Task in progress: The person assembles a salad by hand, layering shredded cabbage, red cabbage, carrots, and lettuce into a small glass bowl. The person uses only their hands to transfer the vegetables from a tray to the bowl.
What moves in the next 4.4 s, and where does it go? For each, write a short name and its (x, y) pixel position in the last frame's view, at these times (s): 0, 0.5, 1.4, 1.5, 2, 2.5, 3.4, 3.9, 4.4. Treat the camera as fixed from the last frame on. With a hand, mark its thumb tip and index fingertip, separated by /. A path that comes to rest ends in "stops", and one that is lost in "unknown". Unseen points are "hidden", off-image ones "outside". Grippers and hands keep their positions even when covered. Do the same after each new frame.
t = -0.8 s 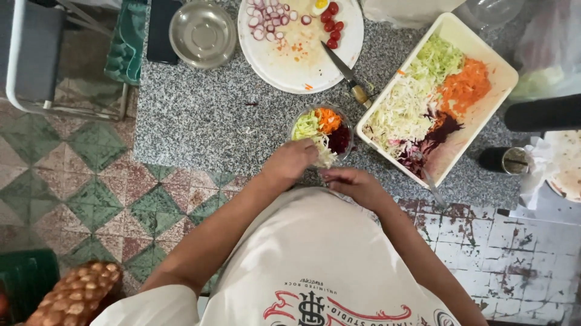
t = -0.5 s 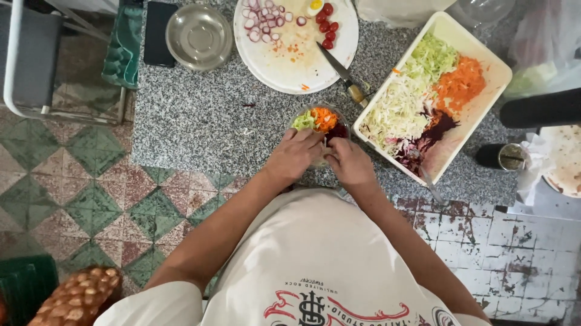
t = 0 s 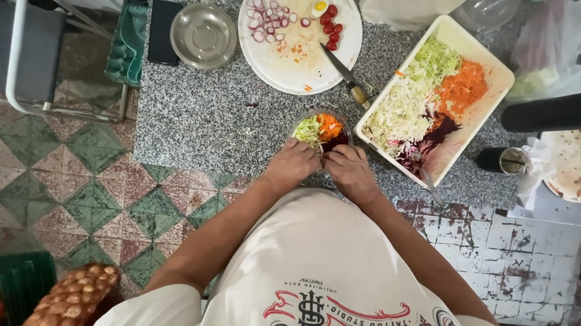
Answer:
small glass salad bowl: (321, 139) (321, 139) (321, 139) (321, 139) (321, 139) (321, 139) (321, 139) (283, 126) (264, 106)
handful of shredded white cabbage: (323, 158) (322, 163) (313, 159) (313, 159) (313, 159) (313, 159) (313, 159) (275, 140) (257, 121)
left hand: (317, 161)/(314, 163) (328, 154)/(329, 145) (311, 139)/(317, 137) (314, 132)/(319, 129) (359, 151)/(377, 144) (471, 136)/(479, 133) (307, 169)/(288, 151) (254, 133)/(252, 115) (244, 62)/(248, 46)
right hand: (324, 163)/(322, 163) (332, 169)/(332, 161) (336, 167)/(328, 158) (337, 167)/(330, 155) (387, 146)/(385, 136) (424, 161)/(437, 136) (462, 193)/(461, 165) (392, 189)/(395, 165) (356, 204)/(366, 181)

